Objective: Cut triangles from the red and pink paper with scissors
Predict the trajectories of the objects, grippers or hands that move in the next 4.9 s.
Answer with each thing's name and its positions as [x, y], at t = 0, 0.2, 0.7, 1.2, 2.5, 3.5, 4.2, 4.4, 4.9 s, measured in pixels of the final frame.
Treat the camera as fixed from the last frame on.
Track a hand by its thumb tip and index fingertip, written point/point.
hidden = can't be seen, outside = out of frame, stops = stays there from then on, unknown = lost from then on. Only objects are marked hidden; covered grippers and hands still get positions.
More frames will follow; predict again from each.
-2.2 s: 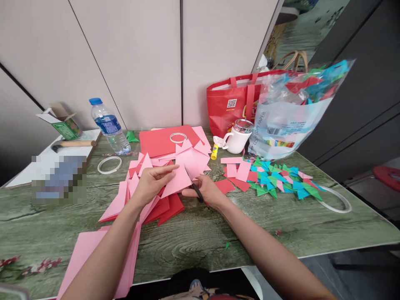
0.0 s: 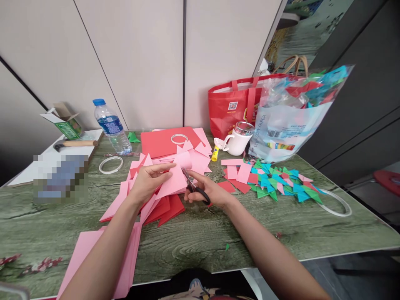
black-handled scissors: [193, 186] [193, 188] [196, 189] [196, 190] [211, 171] [206, 168] [206, 179] [194, 187] [195, 185]
pink paper triangle: [174, 182] [175, 181] [182, 185] [182, 186] [161, 172] [150, 171] stops
pink paper piece with triangular point: hidden hidden hidden hidden [190, 161] [189, 164] [189, 154] [166, 168] [178, 161]
left hand: [173, 174]/[174, 165] [174, 174]/[175, 165] [181, 180]/[186, 171] [181, 181]/[185, 171] [158, 168]/[161, 163] [187, 190]/[193, 182] [186, 179]/[190, 168] [175, 167]/[176, 169] [178, 170]/[180, 170]
right hand: [188, 199]/[181, 172] [187, 198]/[181, 171] [183, 197]/[184, 183] [184, 197]/[188, 186] [202, 170]/[206, 167] [206, 176]/[205, 168] [197, 174]/[202, 172] [185, 186]/[188, 183] [187, 182]/[189, 178]

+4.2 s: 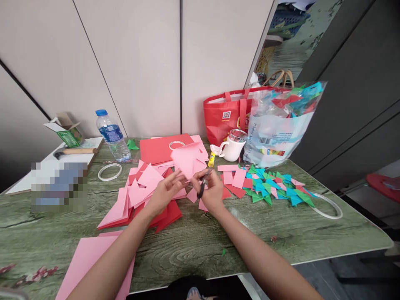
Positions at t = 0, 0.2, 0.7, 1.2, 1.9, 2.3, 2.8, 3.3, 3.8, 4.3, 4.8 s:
black-handled scissors: [202, 184] [191, 192] [193, 190] [188, 193] stops
pink paper piece with triangular point: [186, 160] [164, 174] [176, 167] [178, 167] [179, 168] [179, 168] [179, 168] [179, 168] [179, 168] [178, 168] [175, 170]
left hand: [184, 184]/[187, 173] [173, 173]/[174, 175] [176, 176]/[178, 176] [171, 173]/[169, 183] [174, 178]/[169, 189] [174, 178]/[169, 189] [174, 178]/[169, 190] [174, 179]/[169, 190] [174, 178]/[169, 189] [174, 179]/[169, 190] [170, 173]/[169, 183]
right hand: [194, 179]/[199, 177] [182, 191]/[186, 188] [185, 188]/[187, 184] [178, 204]/[177, 192] [180, 205]/[175, 193] [179, 205]/[176, 194] [180, 206]/[176, 194] [179, 208]/[176, 195] [179, 206]/[179, 197] [178, 204]/[180, 199] [178, 201]/[180, 198]

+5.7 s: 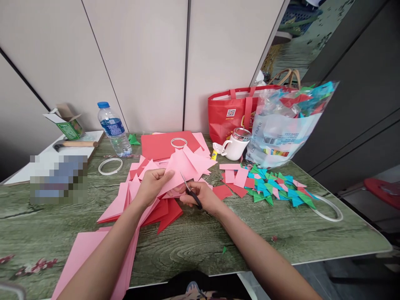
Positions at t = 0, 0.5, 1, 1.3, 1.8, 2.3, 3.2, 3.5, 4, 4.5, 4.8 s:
pink paper piece with triangular point: [177, 171] [177, 173] [178, 176] [177, 177] [177, 178] [176, 182] [171, 186] [171, 186] [170, 185] [169, 187] [168, 188]
left hand: [176, 173]/[171, 184] [176, 174]/[171, 185] [180, 176]/[178, 185] [180, 176]/[178, 185] [179, 175]/[176, 184] [177, 173]/[175, 179] [175, 173]/[174, 179] [174, 172]/[174, 177] [171, 169]/[171, 174] [174, 172]/[172, 180] [175, 175]/[171, 182]
right hand: [179, 201]/[182, 195] [179, 201]/[180, 195] [179, 201]/[182, 194] [178, 199]/[182, 195] [179, 198]/[182, 196] [178, 205]/[181, 193] [184, 208]/[177, 185] [185, 209]/[183, 204] [184, 204]/[181, 196] [190, 216]/[177, 185] [195, 216]/[180, 181]

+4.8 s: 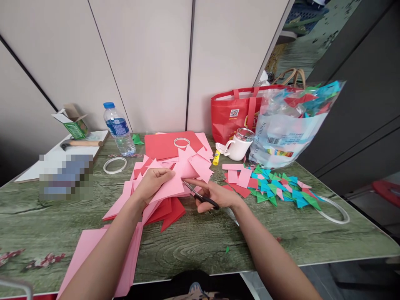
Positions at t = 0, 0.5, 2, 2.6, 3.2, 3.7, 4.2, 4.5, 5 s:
pink paper piece with triangular point: [172, 187] [175, 186] [181, 191] [180, 191] [179, 192] [182, 196] [181, 197] [181, 197] [176, 193]
right hand: [199, 215]/[184, 180] [192, 207]/[185, 177] [186, 206]/[187, 196] [184, 205]/[187, 198] [182, 205]/[187, 199] [183, 210]/[187, 196] [182, 208]/[187, 199] [182, 207]/[186, 198] [184, 194]/[189, 191]

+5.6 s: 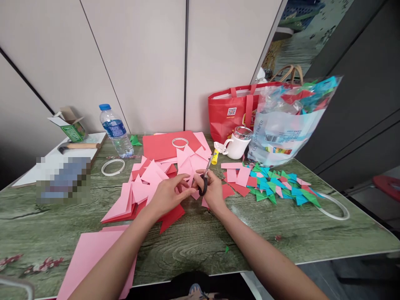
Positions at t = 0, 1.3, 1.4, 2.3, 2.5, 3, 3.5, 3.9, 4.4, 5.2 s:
black-handled scissors: [205, 178] [199, 184] [193, 189] [188, 194] stops
long pink paper offcut: [189, 176] [168, 161] [165, 158] [169, 164] stops
left hand: [191, 188]/[190, 178] [173, 169]/[170, 172] [172, 168]/[169, 170] [181, 177]/[179, 177] [181, 177]/[179, 178] [182, 177]/[179, 177] [181, 177]/[178, 179] [179, 173]/[179, 180] [180, 174]/[180, 183] [179, 175]/[179, 183]
right hand: [194, 175]/[197, 173] [187, 185]/[189, 176] [182, 194]/[183, 184] [178, 207]/[176, 194] [178, 207]/[176, 194] [177, 207]/[175, 195] [177, 204]/[177, 198] stops

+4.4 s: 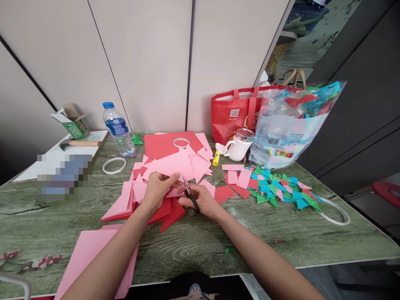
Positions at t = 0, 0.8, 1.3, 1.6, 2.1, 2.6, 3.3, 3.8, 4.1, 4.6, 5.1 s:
long pink paper offcut: [171, 165] [171, 165] [172, 165] [179, 169] [179, 169] [179, 169] [178, 168] [167, 167] [168, 168] [178, 176] [178, 177]
left hand: [182, 174]/[182, 183] [181, 174]/[181, 183] [182, 175]/[182, 183] [186, 179]/[186, 188] [185, 179]/[185, 188] [185, 179]/[186, 187] [180, 171]/[179, 178] [173, 169]/[172, 178] [176, 171]/[175, 178] [184, 177]/[183, 186] [184, 179]/[185, 186]
right hand: [179, 204]/[179, 196] [179, 202]/[179, 198] [178, 202]/[181, 197] [179, 205]/[187, 196] [178, 202]/[185, 196] [178, 200]/[186, 197] [178, 201]/[183, 195] [183, 206]/[178, 183] [183, 208]/[178, 181] [180, 207]/[182, 194] [179, 205]/[185, 196]

